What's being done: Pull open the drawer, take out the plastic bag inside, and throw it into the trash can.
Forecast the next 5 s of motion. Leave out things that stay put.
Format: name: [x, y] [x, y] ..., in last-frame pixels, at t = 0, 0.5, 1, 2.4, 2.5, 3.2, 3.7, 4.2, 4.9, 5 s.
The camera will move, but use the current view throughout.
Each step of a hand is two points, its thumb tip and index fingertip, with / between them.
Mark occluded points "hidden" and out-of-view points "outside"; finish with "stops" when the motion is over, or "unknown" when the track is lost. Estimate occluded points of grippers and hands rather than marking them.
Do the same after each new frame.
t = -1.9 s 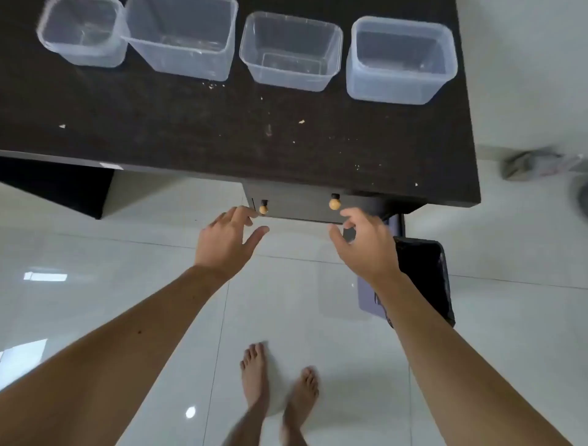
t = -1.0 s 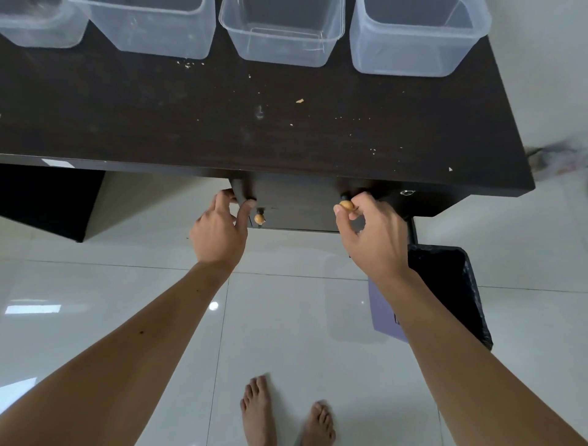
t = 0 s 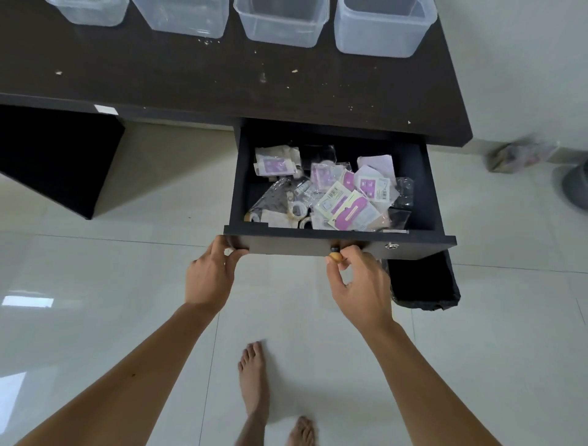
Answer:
dark desk drawer: [338, 195] [337, 208] stops
bunch of plastic bags with purple labels: [342, 202] [342, 202] [342, 202] [343, 194] [346, 192] [317, 194] [303, 200] [319, 188] [305, 190] [308, 193]
left hand: [242, 247]/[229, 244] [241, 268]/[227, 263] [215, 257]/[208, 241] [292, 206]/[295, 178] [292, 201]/[295, 182] [302, 191]/[296, 148] [284, 196]/[297, 187] [309, 189]/[305, 173] [289, 194]/[301, 181] [291, 195]/[301, 180]
right hand: [333, 259]/[343, 266] [334, 282]/[343, 288] [346, 284]/[353, 270] [357, 209]/[355, 202] [356, 202]/[356, 187] [330, 202]/[338, 198] [378, 197]/[371, 191] [345, 191]/[344, 192] [371, 189]/[373, 172] [373, 180]/[373, 170]

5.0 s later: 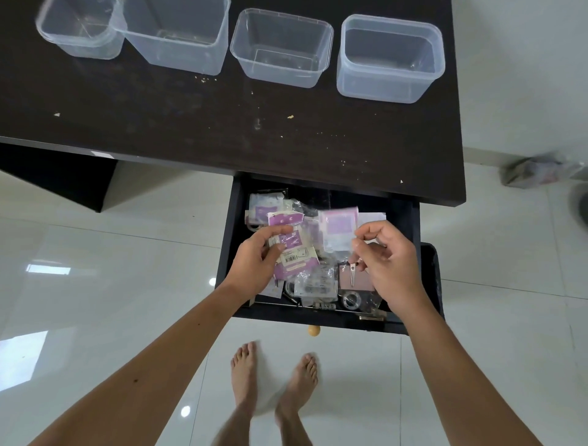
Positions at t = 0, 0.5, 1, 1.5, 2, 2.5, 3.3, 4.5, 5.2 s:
bunch of plastic bags with purple labels: [292, 248] [286, 247] [264, 237] [288, 241] [324, 256] [293, 247] [313, 249] [273, 245] [272, 243]
left hand: [278, 244]/[289, 229] [273, 243]/[278, 225] [247, 236]/[262, 221] [274, 239]/[292, 226] [321, 258]/[331, 238] [282, 251]/[294, 234] [313, 249]/[310, 237] [268, 250]/[277, 229] [268, 249]/[276, 228]
right hand: [356, 244]/[356, 236] [322, 254]/[323, 244] [321, 239]/[344, 224] [333, 259]/[345, 232] [355, 245]/[367, 228] [361, 261]/[365, 243] [332, 247]/[339, 236] [322, 290]/[323, 259] [342, 257]/[346, 256]

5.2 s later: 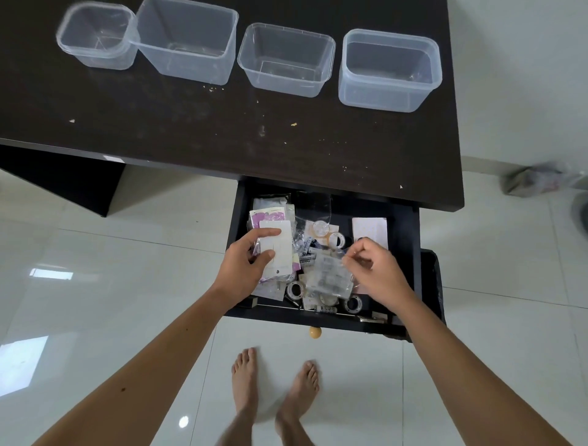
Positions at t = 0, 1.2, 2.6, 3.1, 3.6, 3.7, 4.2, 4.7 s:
bunch of plastic bags with purple labels: [275, 246] [216, 252] [206, 242] [311, 256] [422, 263] [445, 270] [492, 297] [446, 300]
left hand: [270, 251]/[279, 231] [212, 267]/[208, 236] [204, 254]/[203, 220] [303, 268]/[307, 230] [415, 269]/[426, 217] [439, 271]/[438, 217] [488, 294]/[483, 275] [435, 300]/[422, 279]
right hand: [343, 260]/[347, 259] [321, 220]/[328, 220] [319, 230]/[324, 227] [339, 249]/[351, 240] [437, 261]/[461, 232] [468, 270]/[483, 242] [505, 303]/[508, 300] [454, 307]/[465, 295]

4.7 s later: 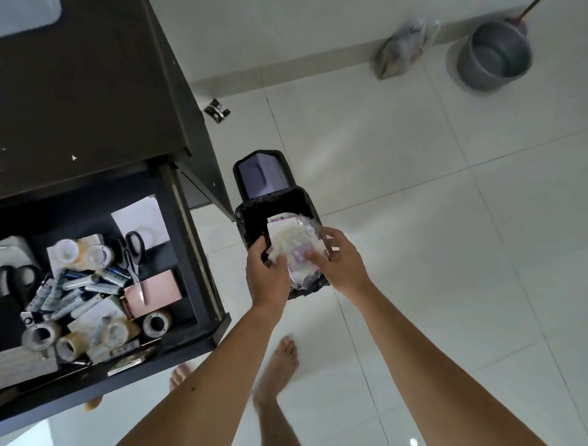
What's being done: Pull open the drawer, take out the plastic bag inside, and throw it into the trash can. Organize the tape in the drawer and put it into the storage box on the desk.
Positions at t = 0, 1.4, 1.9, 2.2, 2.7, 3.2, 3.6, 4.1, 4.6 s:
tan tape roll with white core: [68, 252] [68, 252] [68, 252] [68, 252] [69, 251] [87, 299] [110, 329] [115, 317] [106, 294]
small tape roll: [99, 257] [99, 257] [99, 257] [84, 253] hidden hidden hidden hidden hidden
small tape roll: [41, 336] [41, 336] [41, 336] [41, 336] [41, 336] [40, 338] [38, 346] [64, 351] outside
small tape roll: [71, 347] [71, 347] [71, 347] [71, 347] [71, 347] [71, 347] [71, 347] [75, 349] [6, 321]
clear tape roll: [117, 333] [117, 333] [117, 333] [117, 333] [117, 333] [117, 333] [117, 333] [118, 321] [111, 298]
left hand: [281, 256]/[263, 237] outside outside [5, 304]/outside outside [43, 355]/[56, 321] [45, 361]/[44, 331] [69, 360]/[88, 323] [11, 326]/[8, 289]
right hand: [306, 252]/[317, 231] [85, 302]/[92, 269] [99, 274]/[89, 246] [73, 264]/[77, 236] [69, 267]/[53, 242] [85, 316]/[65, 291] [118, 348]/[87, 332] [116, 340]/[92, 322] [106, 320]/[83, 296]

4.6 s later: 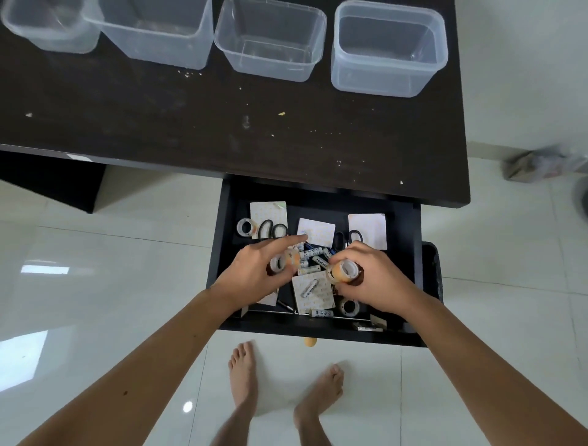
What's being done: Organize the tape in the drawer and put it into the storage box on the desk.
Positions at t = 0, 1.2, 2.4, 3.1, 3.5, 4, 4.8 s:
tan tape roll with white core: [345, 270] [352, 259] [354, 302] [351, 288] [271, 281] [246, 278] [242, 216]
small tape roll: [280, 263] hidden [269, 258] [242, 258] [185, 265] [180, 280] [196, 231]
clear tape roll: [336, 273] [341, 261] hidden hidden hidden hidden hidden
small tape roll: [245, 227] [266, 233] hidden hidden hidden hidden hidden
brown tape roll: hidden hidden hidden [230, 291] [230, 291] [229, 291] [206, 234]
left hand: [295, 264]/[303, 240] [271, 238]/[264, 222] [283, 271]/[286, 256] [255, 277]/[262, 258] [203, 278]/[206, 261] [197, 292]/[199, 275] [206, 251]/[210, 219]
right hand: [338, 287]/[330, 264] [348, 273]/[333, 253] [365, 313]/[337, 305] [349, 309]/[334, 291] [265, 302]/[252, 286] [232, 286]/[232, 276] [204, 226]/[217, 225]

